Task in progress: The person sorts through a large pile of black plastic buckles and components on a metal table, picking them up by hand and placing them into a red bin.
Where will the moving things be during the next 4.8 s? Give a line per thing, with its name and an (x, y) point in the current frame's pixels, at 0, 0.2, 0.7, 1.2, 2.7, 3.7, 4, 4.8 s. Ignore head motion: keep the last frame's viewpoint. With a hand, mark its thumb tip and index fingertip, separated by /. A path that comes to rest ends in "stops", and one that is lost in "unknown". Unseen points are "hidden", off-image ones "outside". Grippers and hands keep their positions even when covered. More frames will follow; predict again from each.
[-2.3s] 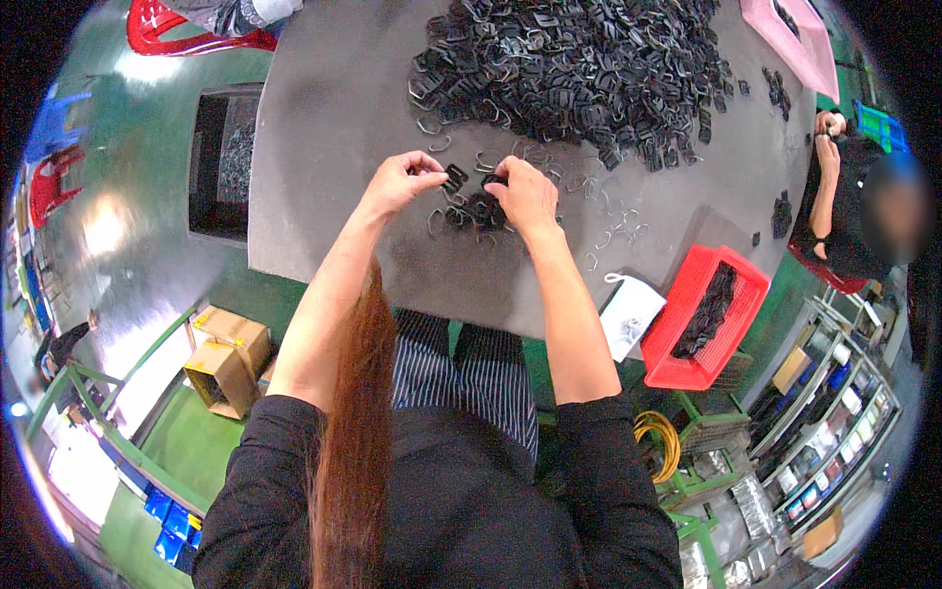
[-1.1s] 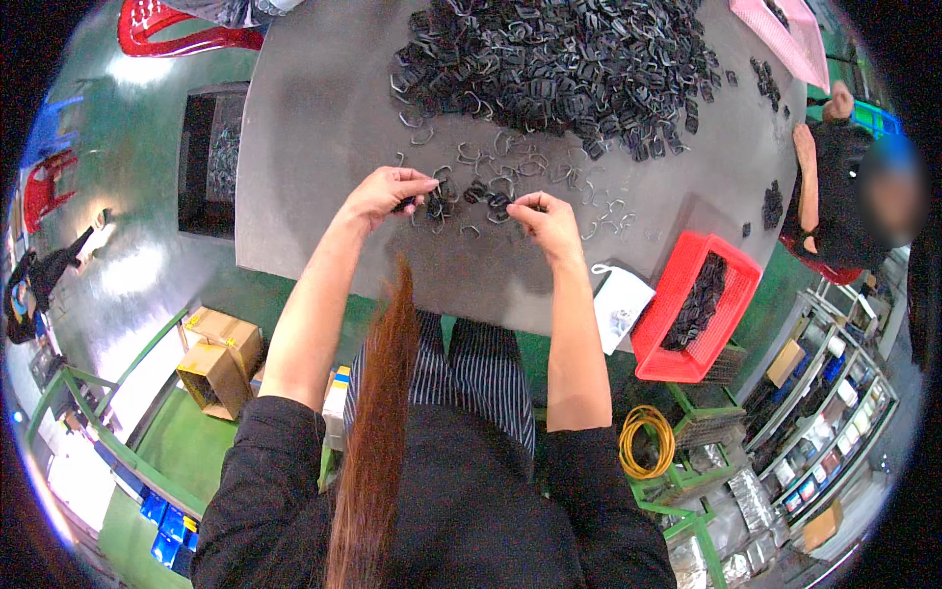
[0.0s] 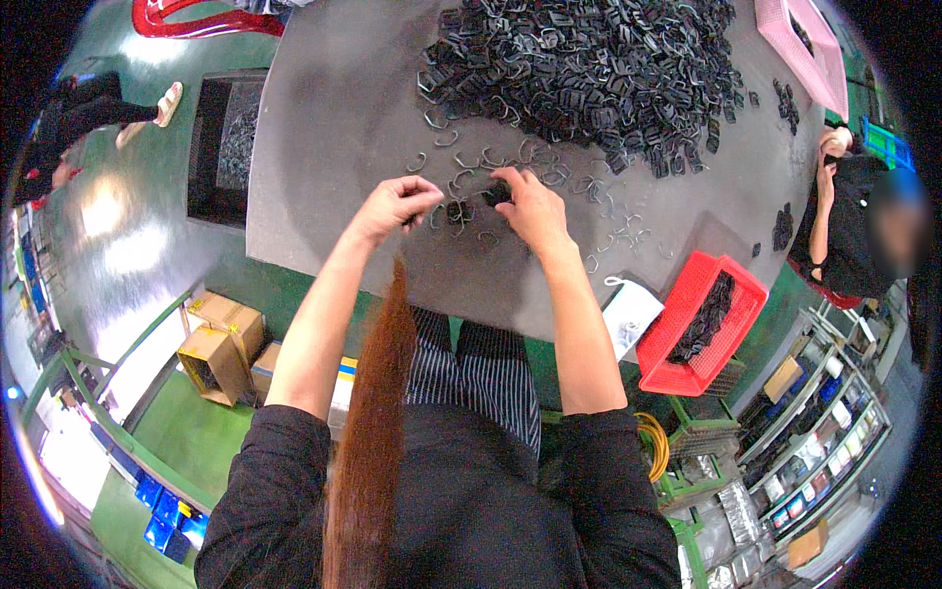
handful of black plastic buckles: (497, 191) (503, 197) (568, 231) (609, 289) hidden hidden hidden hidden
handful of black plastic buckles: (412, 216) (452, 209) (426, 200) hidden hidden hidden hidden hidden
left hand: (437, 196)/(436, 200) (455, 215)/(447, 202) (431, 189)/(422, 194) (632, 275)/(620, 264) (453, 245)/(433, 188) (329, 146)/(321, 120) (235, 140)/(229, 128) (499, 165)/(502, 143)
right hand: (502, 206)/(504, 179) (504, 205)/(509, 181) (574, 209)/(557, 204) (643, 273)/(605, 256) (584, 240)/(611, 228) (581, 242)/(602, 226) (569, 230)/(593, 218) (493, 165)/(514, 143)

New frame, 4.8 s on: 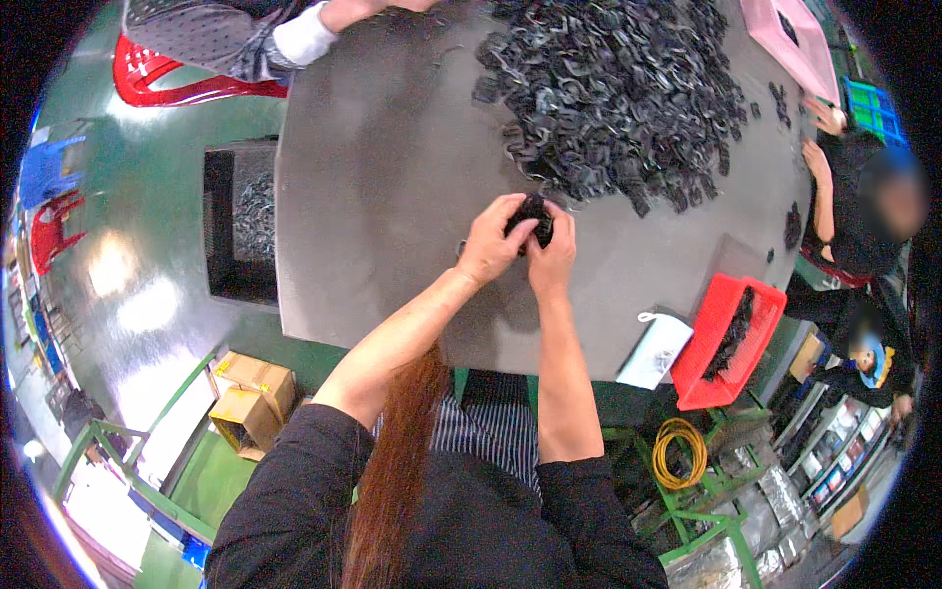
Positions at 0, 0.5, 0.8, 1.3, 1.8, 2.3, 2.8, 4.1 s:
clump of black buckles with hooks: (531, 222) (511, 249) (511, 249) (511, 249) (511, 249) (511, 249) (511, 249) hidden
handful of black plastic buckles: hidden hidden (519, 193) (452, 219) (458, 225) (465, 211) (448, 228) (466, 279)
handful of black plastic buckles: hidden hidden hidden (587, 237) (538, 227) (519, 219) (553, 268) (534, 273)
left hand: (530, 224)/(529, 201) (520, 203)/(508, 176) (519, 202)/(522, 181) (463, 186)/(463, 195) (464, 239)/(462, 230) (479, 221)/(457, 206) (444, 231)/(431, 217) (458, 278)/(448, 269)
right hand: (524, 224)/(540, 199) (590, 278)/(603, 242) (611, 275)/(618, 251) (579, 241)/(594, 238) (533, 231)/(547, 220) (516, 230)/(527, 207) (535, 255)/(543, 248) (525, 283)/(547, 264)

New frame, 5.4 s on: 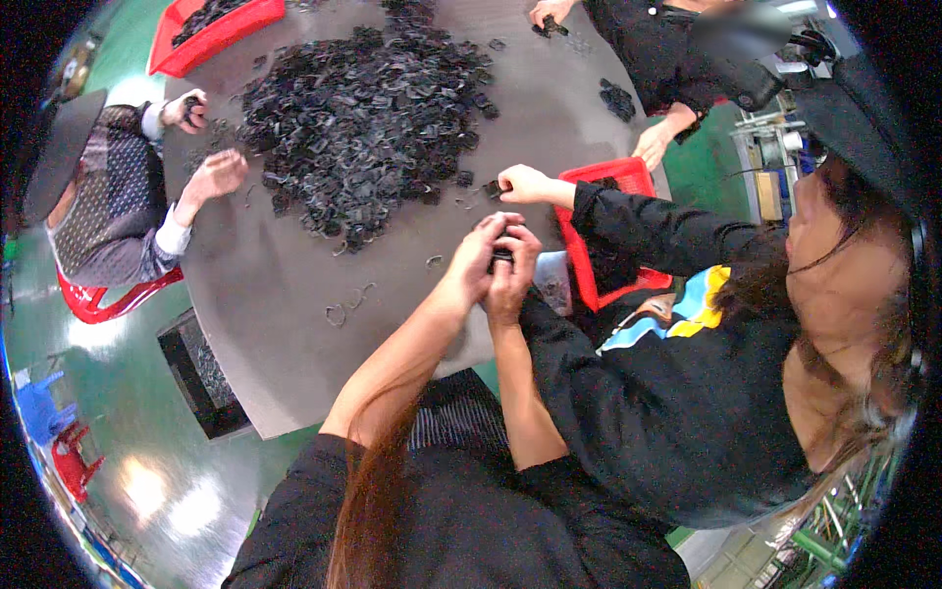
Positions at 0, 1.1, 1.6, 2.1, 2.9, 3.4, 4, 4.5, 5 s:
few metal hooks: (350, 305) (326, 300) hidden hidden hidden hidden hidden hidden hidden
handful of black plastic buckles: hidden hidden hidden hidden (297, 273) (270, 288) (300, 257) (297, 262) (319, 252)
handful of black plastic buckles: hidden hidden hidden hidden (394, 261) (361, 216) (394, 234) (376, 230) (397, 221)
left hand: (498, 217)/(515, 221) (337, 311)/(307, 292) (279, 307)/(257, 291) (290, 279)/(280, 267) (302, 276)/(299, 273) (259, 278)/(272, 266) (301, 256)/(290, 259) (303, 261)/(302, 255) (332, 244)/(328, 250)
right hand: (500, 256)/(499, 246) (359, 301)/(352, 272) (409, 257)/(413, 229) (400, 246)/(418, 201) (383, 262)/(385, 243) (358, 223)/(360, 208) (388, 222)/(386, 219) (368, 238)/(376, 231) (378, 229)/(388, 231)

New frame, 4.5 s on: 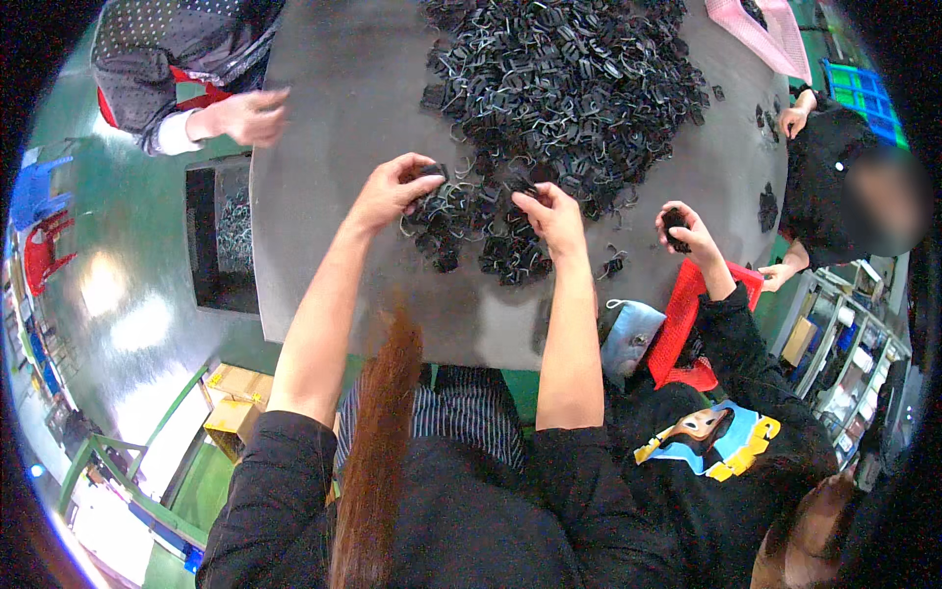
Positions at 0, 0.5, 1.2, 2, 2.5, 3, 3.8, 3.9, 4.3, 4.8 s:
handful of black plastic buckles: (428, 175) (455, 178) (380, 202) (361, 221) (404, 209) (408, 220) (388, 228) (374, 243) (429, 236) (474, 231)
handful of black plastic buckles: (528, 193) (557, 200) (542, 232) (456, 204) (507, 233) (520, 216) (516, 228) (524, 246) (536, 257) (518, 249)
left hand: (438, 179)/(436, 170) (477, 178)/(465, 180) (381, 187)/(379, 195) (377, 196)/(379, 198) (407, 211)/(395, 206) (415, 226)/(400, 213) (404, 230)/(396, 223) (396, 237)/(394, 236) (448, 213)/(458, 211) (493, 233)/(487, 223)
right hand: (517, 196)/(525, 193) (535, 195)/(540, 201) (554, 207)/(538, 202) (445, 210)/(461, 198) (500, 212)/(501, 208) (498, 218)/(521, 192) (499, 227)/(503, 213) (507, 233)/(512, 223) (528, 235)/(525, 230) (504, 239)/(511, 223)

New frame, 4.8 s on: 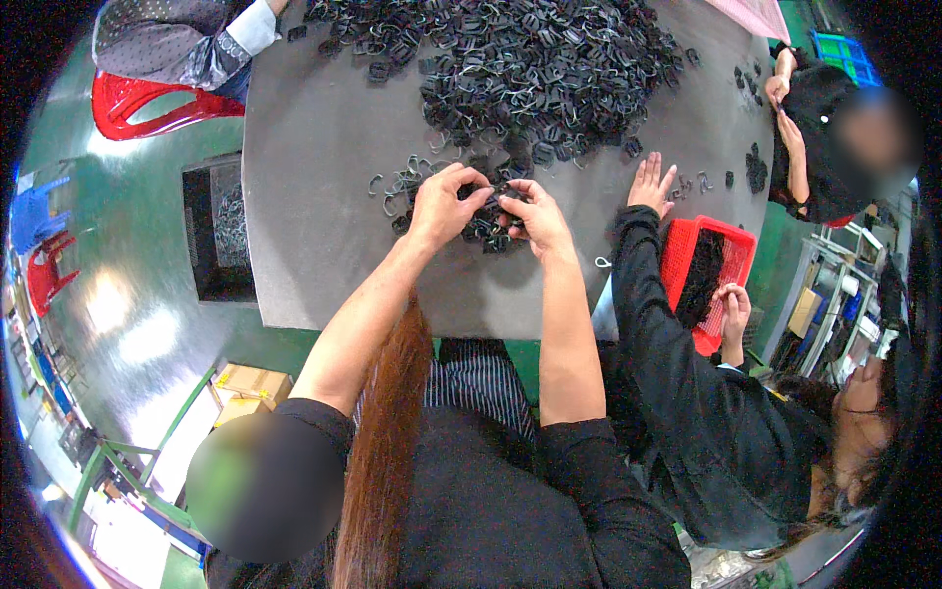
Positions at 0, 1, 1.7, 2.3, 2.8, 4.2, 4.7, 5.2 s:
handful of black plastic buckles: (468, 193) (411, 194) (600, 231) hidden hidden hidden hidden hidden
handful of black plastic buckles: (514, 209) (487, 175) (624, 245) hidden hidden hidden hidden hidden
handful of black plastic buckles: hidden hidden hidden hidden (416, 187) (388, 166) (352, 174) (361, 161)
handful of black plastic buckles: hidden hidden hidden hidden (475, 201) (430, 118) (445, 140) (422, 134)
left hand: (487, 193)/(481, 185) (421, 174)/(425, 165) (607, 202)/(615, 223) (599, 215)/(608, 202) (416, 181)/(418, 175) (394, 170)/(402, 153) (355, 161)/(362, 153) (373, 160)/(356, 161)
right hand: (499, 199)/(504, 185) (480, 187)/(486, 168) (655, 236)/(645, 229) (669, 246)/(699, 258) (463, 205)/(476, 186) (426, 126)/(432, 114) (427, 118)/(426, 118) (403, 129)/(411, 127)

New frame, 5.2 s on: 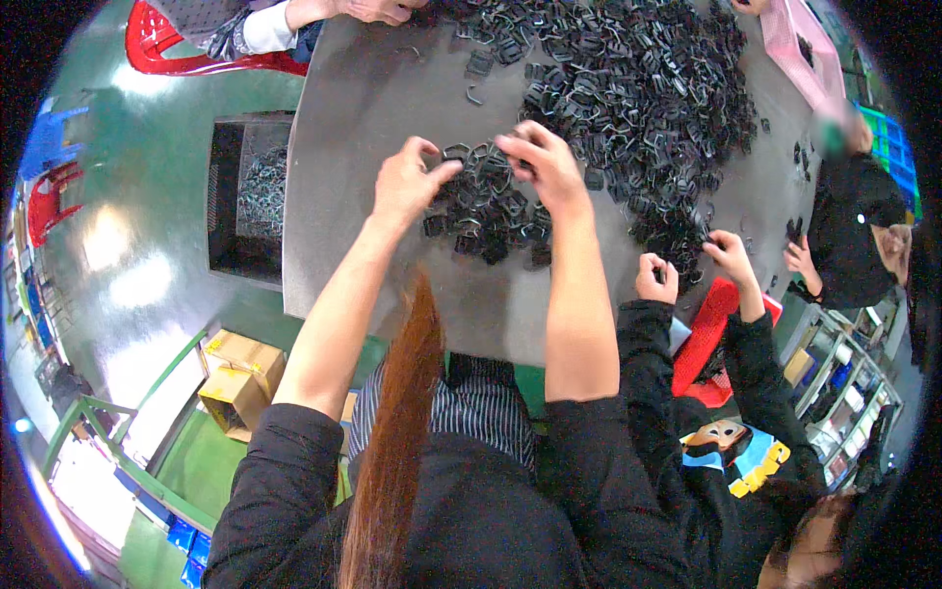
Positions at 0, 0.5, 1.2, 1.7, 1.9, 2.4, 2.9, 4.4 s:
handful of black plastic buckles: (437, 162) (392, 188) (392, 198) (506, 193) (509, 194) (433, 199) (485, 188) (480, 180)
handful of black plastic buckles: (521, 155) (488, 160) (575, 224) (600, 271) (604, 289) (592, 239) (619, 268) (578, 233)
left hand: (453, 165)/(432, 160) (417, 173)/(410, 176) (404, 177)/(408, 177) (519, 213)/(508, 184) (515, 204)/(508, 185) (450, 181)/(453, 189) (493, 194)/(501, 168) (496, 161)/(503, 150)
right hand: (503, 144)/(509, 142) (480, 169)/(498, 151) (565, 205)/(565, 199) (594, 250)/(597, 245) (597, 265)/(599, 259) (598, 211)/(599, 211) (638, 251)/(631, 240) (561, 225)/(568, 226)

